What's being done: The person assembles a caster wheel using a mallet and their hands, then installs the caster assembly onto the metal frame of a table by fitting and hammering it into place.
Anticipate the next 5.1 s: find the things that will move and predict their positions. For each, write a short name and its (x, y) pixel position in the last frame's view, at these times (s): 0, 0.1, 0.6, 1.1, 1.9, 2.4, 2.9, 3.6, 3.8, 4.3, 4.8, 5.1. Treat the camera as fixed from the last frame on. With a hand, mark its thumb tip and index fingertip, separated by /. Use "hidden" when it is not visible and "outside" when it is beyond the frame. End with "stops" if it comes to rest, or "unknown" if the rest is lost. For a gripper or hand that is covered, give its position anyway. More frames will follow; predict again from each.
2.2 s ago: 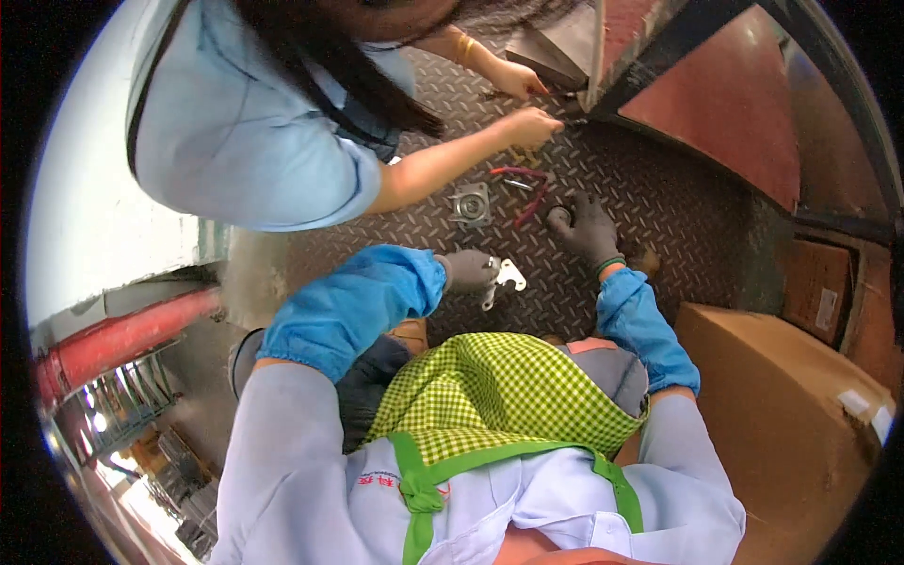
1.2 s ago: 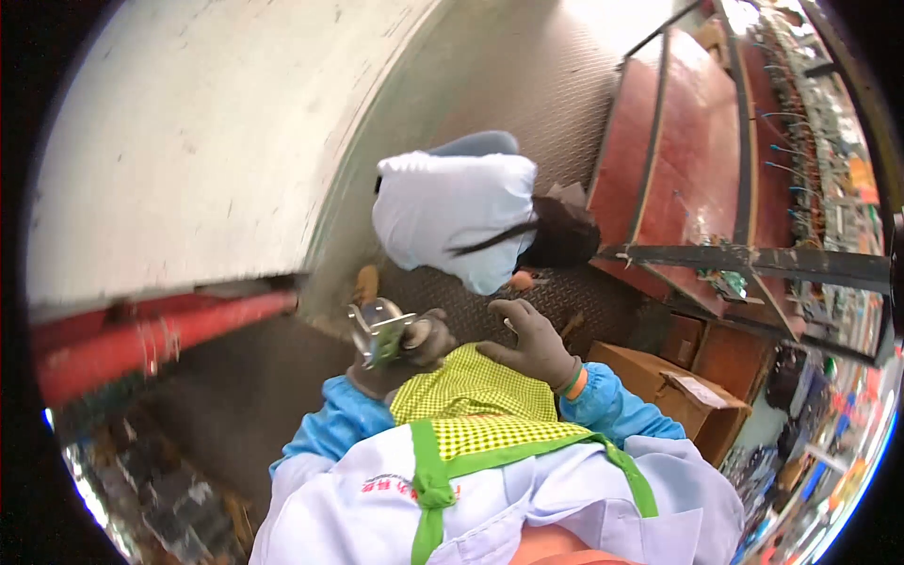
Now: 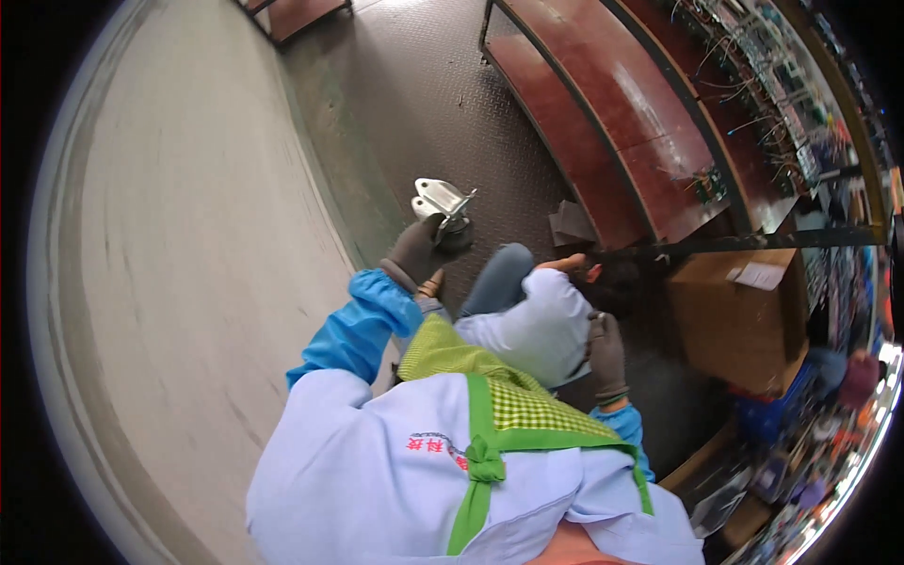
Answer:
metal caster bracket: (445, 202) (428, 166) (381, 70) (407, 10) (375, 44) (399, 8) (466, 91) (466, 73) (465, 67) (465, 53) (461, 70) (457, 78)
black caster wheel: (455, 236) (446, 213) (404, 149) (400, 67) (382, 44) (375, 35) (447, 107) (445, 88) (445, 82) (452, 74) (460, 79) (464, 82)
silver axle bolt: hidden hidden (522, 255) hidden hidden (464, 74) (486, 166) (492, 217) (499, 131) (482, 76) (481, 88) (469, 84)
left hand: (446, 215)/(462, 214) (435, 188)/(452, 190) (408, 123)/(409, 129) (384, 52)/(389, 56) (361, 64)/(368, 75) (390, 33)/(385, 38) (451, 103)/(449, 103) (447, 80)/(442, 84) (459, 82)/(450, 86) (465, 72)/(460, 78) (453, 88)/(471, 88) (452, 83)/(471, 83)
right hand: (595, 323)/(588, 323) (575, 307)/(569, 308) (517, 259)/(512, 259) (435, 213)/(437, 226) (391, 115)/(385, 120) (458, 75)/(459, 72) (483, 159)/(484, 162) (491, 208)/(491, 217) (498, 133)/(503, 134) (479, 78)/(482, 78) (482, 88)/(481, 89) (470, 86)/(472, 86)

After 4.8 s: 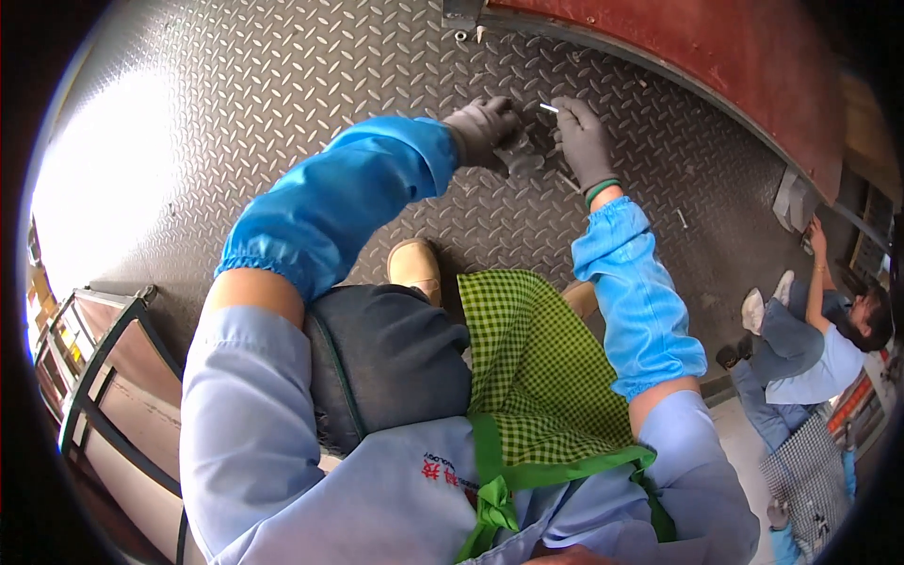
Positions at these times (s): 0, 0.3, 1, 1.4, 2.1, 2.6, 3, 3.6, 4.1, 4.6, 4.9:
metal caster bracket: (520, 155) (568, 217) stops
black caster wheel: (471, 132) (480, 122) (487, 65) (502, 46) hidden hidden hidden hidden hidden hidden hidden
silver axle bolt: (549, 107) (535, 136) (558, 79) hidden hidden hidden hidden hidden hidden (513, 37) (518, 39)
left hand: (499, 168)/(519, 121) (469, 156)/(491, 107) (505, 78)/(493, 60) (516, 55)/(529, 42) (510, 25)/(519, 20) (478, 51)/(487, 31) (490, 52)/(500, 33) (476, 14)/(490, 21) (480, 8)/(495, 24) (492, 20)/(499, 26) (507, 16)/(517, 24)
right hand: (560, 108)/(552, 108) (550, 143)/(543, 130) (568, 89)/(566, 80) (569, 32)/(556, 38) (556, 19)/(550, 25) (520, 18)/(521, 23) (548, 35)/(542, 30) (541, 36)/(546, 35) (538, 39)/(536, 35) (532, 44)/(526, 32) (536, 47)/(544, 38)

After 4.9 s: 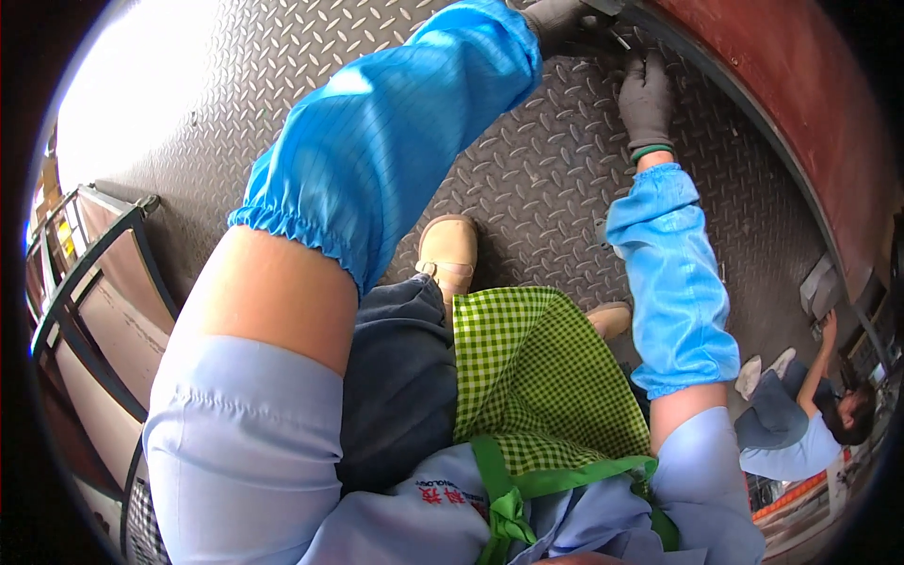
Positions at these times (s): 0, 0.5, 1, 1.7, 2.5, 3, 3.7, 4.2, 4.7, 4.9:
left hand: (618, 16)/(624, 27) (605, 37)/(615, 29) (601, 38)/(612, 27) (591, 23)/(603, 23) (618, 42)/(600, 19) (595, 36)/(590, 31) (573, 19)/(586, 24) (596, 44)/(600, 37) (604, 15)/(609, 17) (588, 4)/(600, 12)
right hand: (636, 57)/(643, 50) (631, 61)/(627, 57) (631, 61)/(634, 53) (623, 64)/(625, 58) (639, 60)/(635, 50) (614, 38)/(613, 38) (610, 33)/(613, 32) (599, 43)/(620, 30) (594, 28)/(615, 24) (576, 22)/(600, 13)

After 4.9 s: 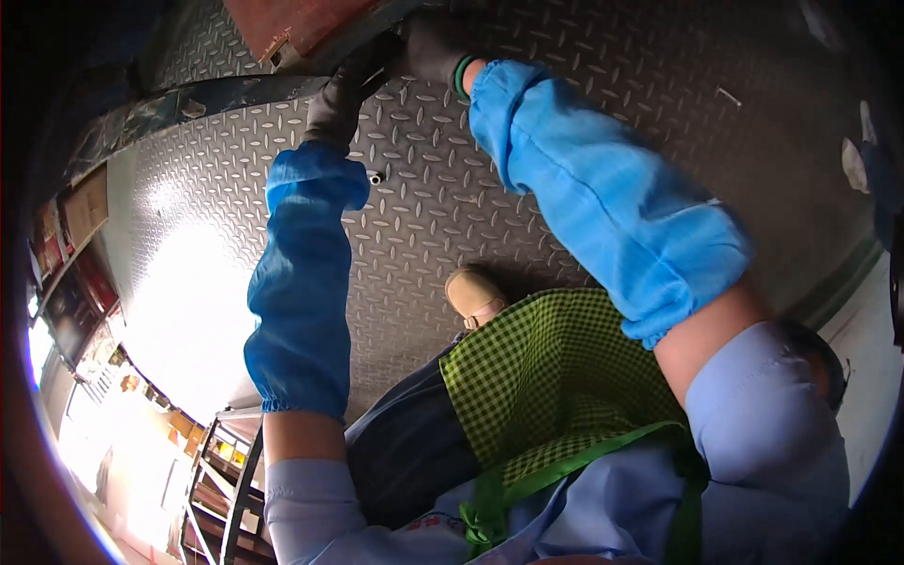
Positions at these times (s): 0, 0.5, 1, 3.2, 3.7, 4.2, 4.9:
left hand: (356, 53)/(378, 37) (386, 68)/(398, 49) (392, 68)/(398, 48) (384, 63)/(392, 50) (382, 65)/(390, 57) (382, 55)/(389, 44) (407, 41)/(399, 20)
right hand: (387, 56)/(393, 27) (408, 38)/(416, 5) (405, 38)/outside (409, 35)/(408, 22) (414, 40)/(411, 37) (426, 36)/(425, 33) (438, 15)/(433, 11)

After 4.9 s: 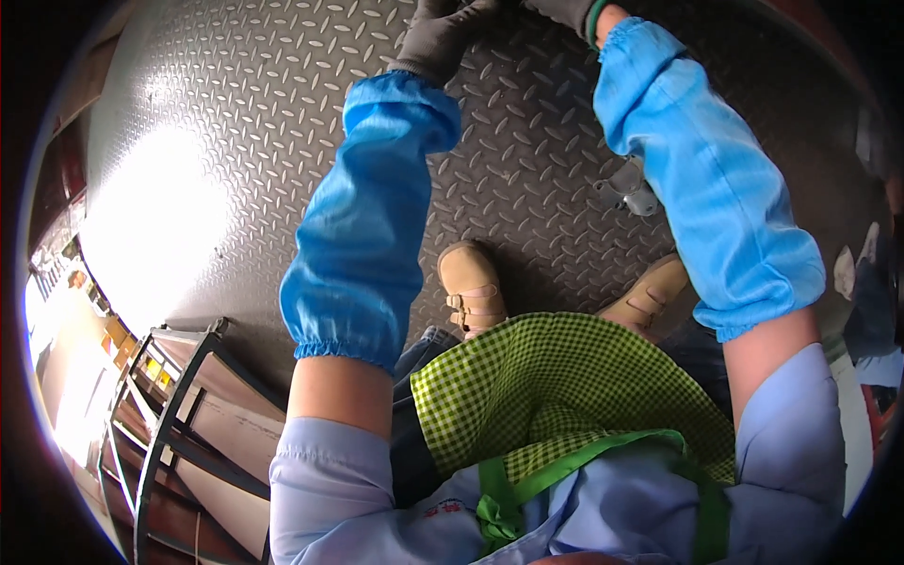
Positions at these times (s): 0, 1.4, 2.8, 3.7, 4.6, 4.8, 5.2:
right hand: outside outside outside outside outside (503, 4)/outside outside

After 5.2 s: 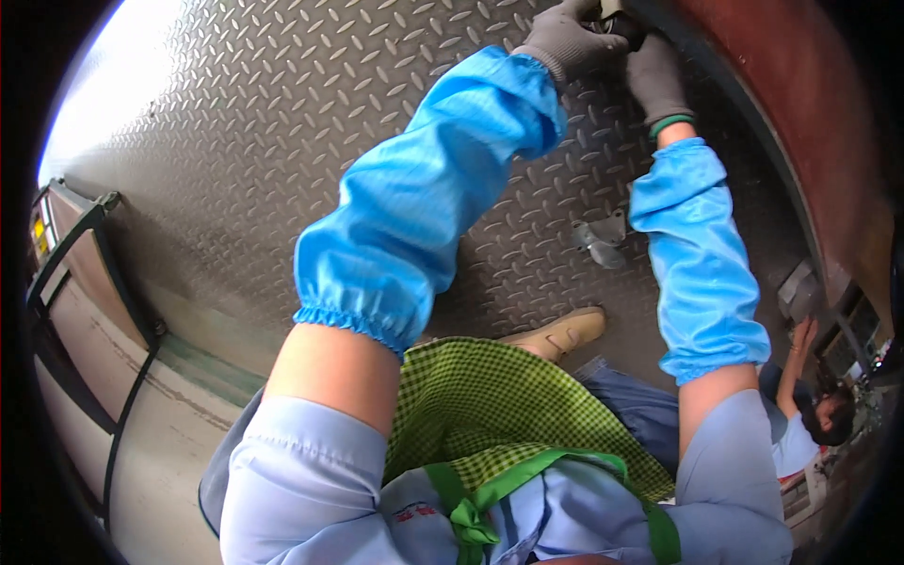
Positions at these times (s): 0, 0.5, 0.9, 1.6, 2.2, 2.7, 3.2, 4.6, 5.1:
black caster wheel: (621, 28) hidden hidden hidden hidden hidden hidden outside outside
left hand: (624, 39)/(606, 3) (594, 23)/(601, 10) (602, 11)/(604, 12) outside (551, 1)/outside (561, 4)/outside (556, 4)/outside (636, 435)/(636, 414) (718, 457)/(730, 443)
right hand: (625, 43)/(630, 34) (606, 32)/(608, 31) (634, 45)/(641, 31) (664, 382)/(670, 377) (765, 391)/(779, 387) (806, 382)/(822, 377) (766, 320)/(775, 312) (758, 314)/(764, 307) (739, 328)/(740, 328)

